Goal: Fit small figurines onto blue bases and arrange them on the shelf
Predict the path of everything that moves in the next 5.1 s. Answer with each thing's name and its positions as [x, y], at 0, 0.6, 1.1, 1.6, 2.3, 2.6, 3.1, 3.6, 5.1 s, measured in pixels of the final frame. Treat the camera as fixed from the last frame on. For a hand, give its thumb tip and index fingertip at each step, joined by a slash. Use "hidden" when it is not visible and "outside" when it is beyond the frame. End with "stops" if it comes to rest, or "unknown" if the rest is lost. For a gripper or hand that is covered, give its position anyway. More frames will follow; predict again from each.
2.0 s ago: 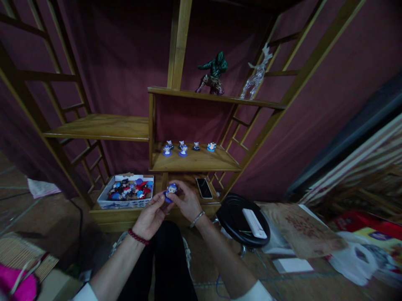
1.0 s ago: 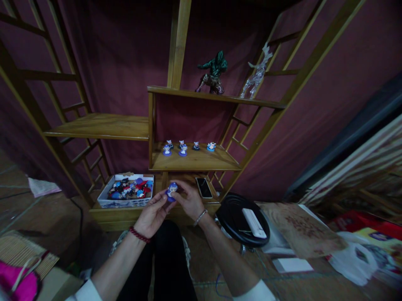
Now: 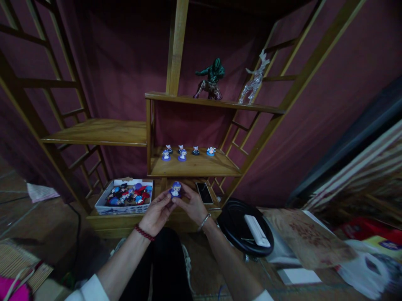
small white and purple figurine on blue base: [176, 190] [185, 179] [194, 169] [199, 164] [200, 160] [199, 157] stops
left hand: [172, 196]/[171, 190] [181, 185]/[181, 181] [191, 177]/[191, 172] [194, 171]/[195, 167] [194, 166]/[194, 163] [188, 167]/[191, 163] [176, 167]/[176, 160] [176, 165]/[174, 157] [174, 163]/[171, 157]
right hand: [174, 200]/[175, 183] [183, 188]/[185, 173] [192, 176]/[193, 166] [196, 171]/[197, 161] [197, 165]/[198, 158] [196, 162]/[197, 156] stops

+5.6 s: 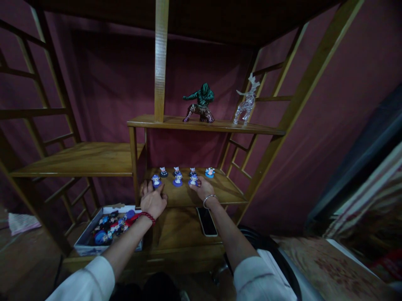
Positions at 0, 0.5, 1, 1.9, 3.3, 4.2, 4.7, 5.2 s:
small white and purple figurine on blue base: [178, 180] [178, 180] [178, 180] [177, 180] [170, 180] stops
left hand: [164, 194]/[163, 184] [175, 195]/[178, 187] [185, 193]/[185, 184] [185, 193]/[182, 184] [183, 193]/[175, 184] [182, 194]/[175, 184] [181, 196]/[180, 188] [181, 195]/[179, 186]

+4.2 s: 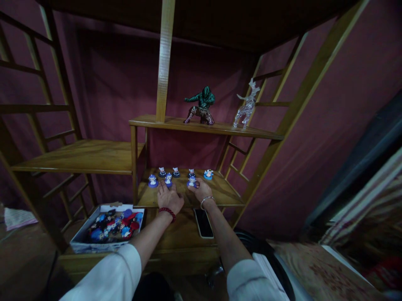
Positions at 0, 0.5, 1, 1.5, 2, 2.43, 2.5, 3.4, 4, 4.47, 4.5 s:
small white and purple figurine on blue base: [192, 181] [192, 181] [191, 182] [191, 182] [191, 182] [189, 181] [187, 180] [182, 180] stops
right hand: [189, 187]/[192, 181] [189, 187]/[191, 181] [189, 187]/[191, 181] [189, 188]/[192, 181] [189, 188]/[191, 181] [186, 186]/[187, 179] [184, 185]/[186, 179] [181, 186]/[181, 180] stops

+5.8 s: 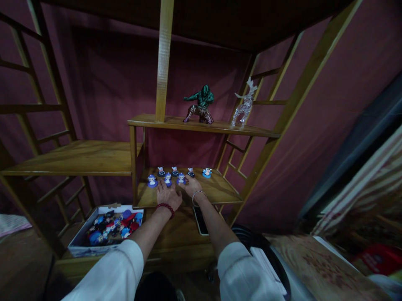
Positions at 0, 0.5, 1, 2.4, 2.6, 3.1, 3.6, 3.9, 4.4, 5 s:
left hand: [179, 193]/[173, 184] [179, 192]/[173, 184] [179, 193]/[173, 183] [179, 192]/[173, 185] [179, 192]/[172, 185] [179, 193]/[173, 184] [179, 192]/[172, 185] [179, 193]/[173, 185] [177, 194]/[173, 185] [175, 200]/[171, 192]
right hand: [179, 184]/[181, 180] [180, 183]/[181, 180] [179, 184]/[181, 180] [179, 184]/[181, 181] [179, 184]/[181, 181] [179, 184]/[181, 180] [179, 184]/[181, 179] [179, 184]/[181, 180] [180, 183]/[182, 176] [193, 193]/[187, 181]

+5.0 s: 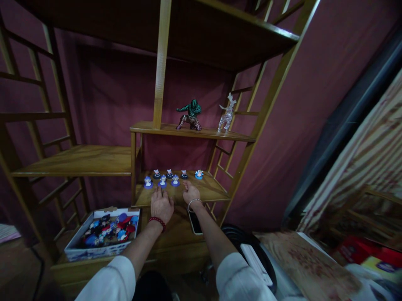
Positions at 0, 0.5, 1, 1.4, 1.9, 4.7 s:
left hand: [170, 198]/[166, 191] [168, 207]/[167, 197] [162, 218]/[167, 202] [163, 226]/[168, 209] [148, 238]/[153, 228] [108, 235]/[107, 233]
right hand: [186, 192]/[181, 182] [187, 198]/[182, 189] [182, 207]/[175, 201] [175, 219]/[168, 210] [154, 233]/[146, 228] [121, 241]/[116, 241]

